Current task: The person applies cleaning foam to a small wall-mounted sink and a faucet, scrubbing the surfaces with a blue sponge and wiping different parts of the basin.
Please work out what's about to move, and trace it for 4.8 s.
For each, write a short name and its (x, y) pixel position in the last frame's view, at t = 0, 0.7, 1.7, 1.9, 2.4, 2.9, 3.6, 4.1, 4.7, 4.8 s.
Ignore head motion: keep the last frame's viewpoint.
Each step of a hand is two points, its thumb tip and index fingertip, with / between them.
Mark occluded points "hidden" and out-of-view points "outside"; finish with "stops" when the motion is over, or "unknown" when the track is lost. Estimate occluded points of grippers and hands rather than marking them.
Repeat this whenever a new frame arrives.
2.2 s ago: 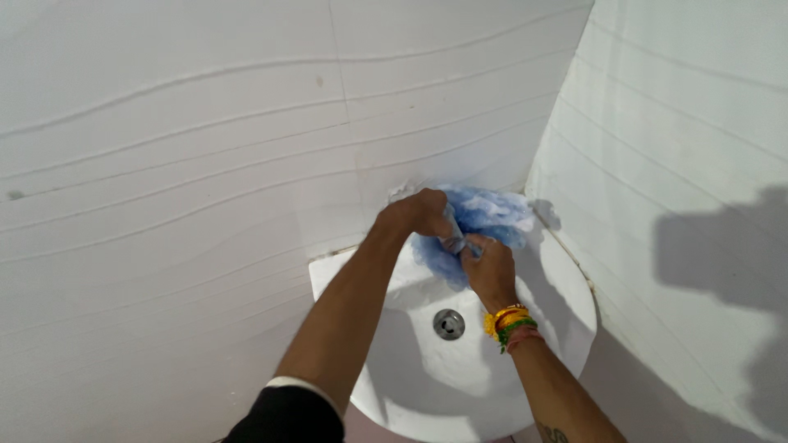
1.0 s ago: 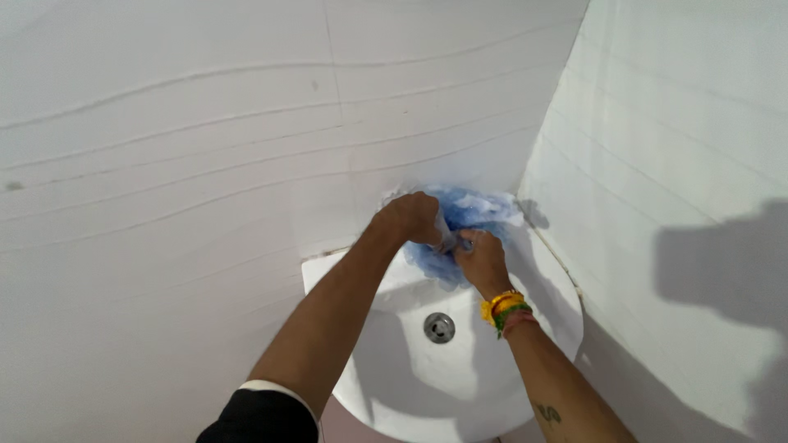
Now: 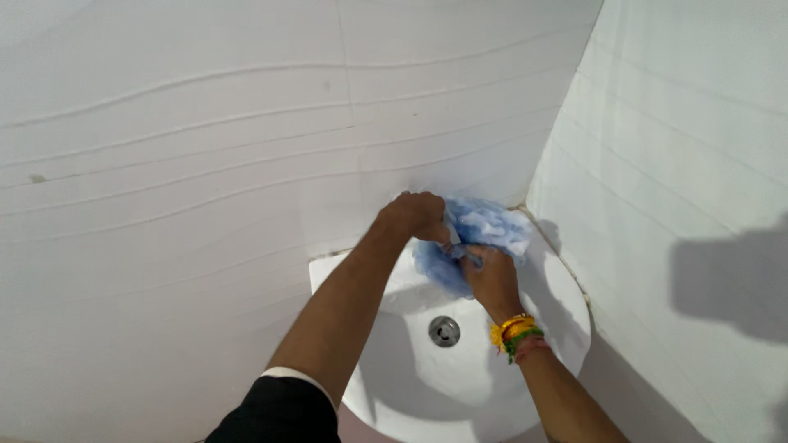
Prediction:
blue and white cleaning cloth: (473, 239) (467, 214) (473, 238) (473, 233) (473, 230) (471, 219) (474, 224) stops
left hand: (442, 248)/(430, 228) (436, 236)/(432, 204) (440, 248)/(432, 225) (438, 247)/(434, 224) (442, 250)/(433, 218) (436, 232)/(432, 201) (443, 246)/(433, 193) (452, 242)/(441, 212) (456, 242)/(437, 212) (454, 242)/(435, 215)
right hand: (464, 255)/(461, 244) (458, 237)/(457, 222) (466, 261)/(461, 250) (462, 252)/(459, 242) (462, 251)/(462, 241) (460, 237)/(458, 225) (458, 244)/(461, 234) (463, 249)/(467, 239) (461, 246)/(458, 235) (462, 244)/(460, 234)

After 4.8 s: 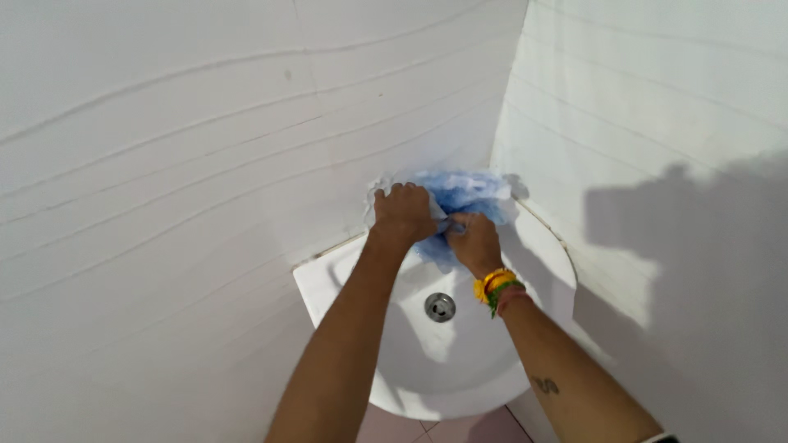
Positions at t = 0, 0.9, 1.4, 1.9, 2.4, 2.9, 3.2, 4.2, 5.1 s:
blue and white cleaning cloth: (461, 207) (464, 215) (467, 216) (461, 212) (461, 203) (459, 212) (466, 211) (463, 212) (469, 224)
left hand: (443, 228)/(419, 204) (426, 222)/(419, 205) (430, 219)/(425, 208) (432, 220)/(422, 208) (433, 219)/(422, 209) (421, 214)/(418, 208) (416, 212)/(416, 207) (405, 235)/(424, 199) (409, 236)/(423, 200)
right hand: (449, 229)/(445, 219) (452, 237)/(444, 227) (452, 236)/(446, 225) (447, 236)/(441, 227) (446, 230)/(445, 218) (445, 233)/(437, 228) (452, 233)/(444, 226) (447, 234)/(442, 225) (455, 240)/(453, 235)

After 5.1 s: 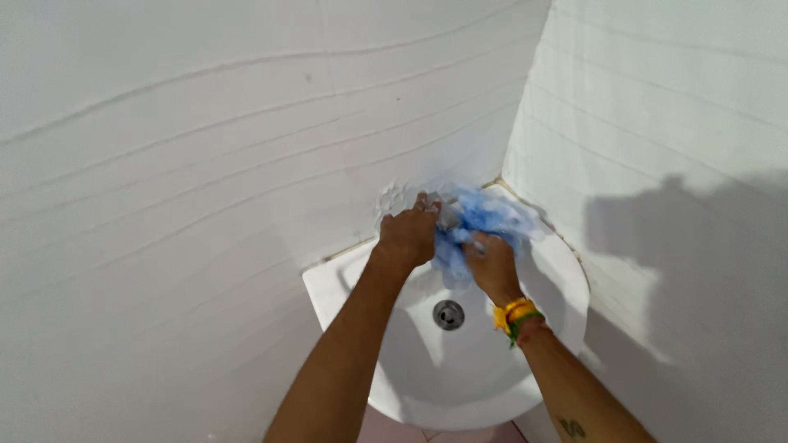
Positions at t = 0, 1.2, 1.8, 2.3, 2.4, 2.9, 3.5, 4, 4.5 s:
blue and white cleaning cloth: (481, 228) (476, 243) (445, 271) (436, 292) (431, 283) (418, 277) (403, 271) (399, 259) (387, 284)
left hand: (421, 237)/(437, 202) (377, 301)/(396, 266) (389, 294)/(391, 266) (384, 314)/(395, 283) (381, 303)/(389, 276) (385, 301)/(390, 270) (391, 304)/(377, 269) (367, 294)/(376, 262) (347, 284)/(343, 251)
right hand: (466, 244)/(465, 239) (483, 239)/(475, 236) (426, 283)/(431, 263) (404, 311)/(415, 288) (420, 305)/(429, 273) (430, 300)/(426, 255) (403, 297)/(404, 249) (400, 274)/(401, 227) (395, 295)/(375, 275)

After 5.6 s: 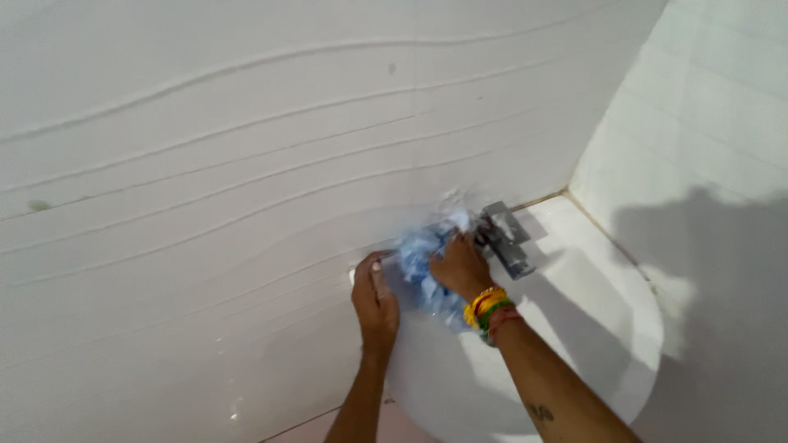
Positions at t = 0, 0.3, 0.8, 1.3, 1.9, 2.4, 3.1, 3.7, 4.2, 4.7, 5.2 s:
blue and white cleaning cloth: (431, 268) (416, 277) (421, 280) (438, 272) (417, 291) (387, 272) (503, 389) (475, 399) (459, 394) (545, 377) (473, 406)
left hand: (372, 264)/(379, 251) (372, 263)/(379, 249) (367, 258)/(376, 247) (400, 314)/(370, 293) (399, 328)/(364, 300) (393, 336)/(368, 313) (398, 364)/(399, 322) (364, 411)/(377, 349) (377, 403)/(376, 341) (400, 415)/(401, 352) (409, 404)/(414, 362)
right hand: (430, 255)/(460, 226) (414, 276)/(416, 244) (415, 284)/(407, 250) (427, 270)/(436, 237) (420, 296)/(403, 265) (370, 259)/(376, 229) (482, 406)/(473, 360) (481, 417)/(446, 374) (458, 418)/(440, 367) (547, 397)/(528, 348) (473, 442)/(455, 380)

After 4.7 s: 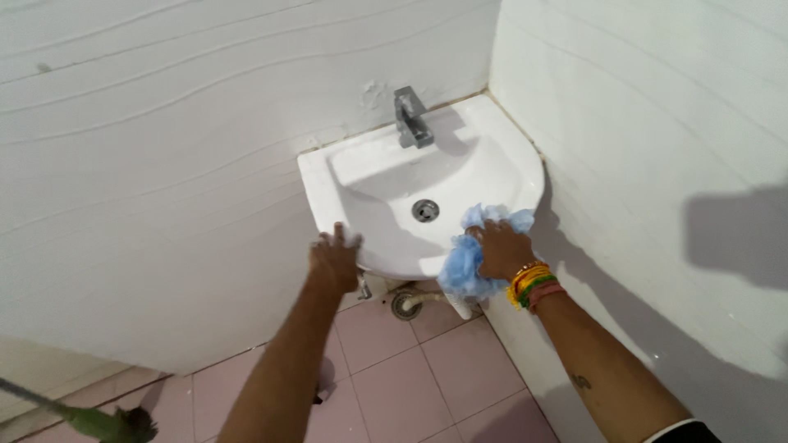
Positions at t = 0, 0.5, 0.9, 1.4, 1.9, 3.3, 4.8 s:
blue and white cleaning cloth: (480, 252) (413, 269) (470, 256) (453, 263) (390, 267) (453, 252) (395, 232)
left hand: (355, 280)/(358, 235) (364, 273)/(371, 245) (365, 264)/(372, 239) (355, 259)/(375, 234) (347, 257)/(363, 226) (352, 243)/(354, 202) (325, 243)/(356, 184)
right hand: (480, 268)/(467, 231) (412, 296)/(399, 251) (467, 264)/(451, 234) (456, 277)/(441, 239) (381, 281)/(379, 226) (439, 257)/(459, 249) (379, 259)/(391, 232)

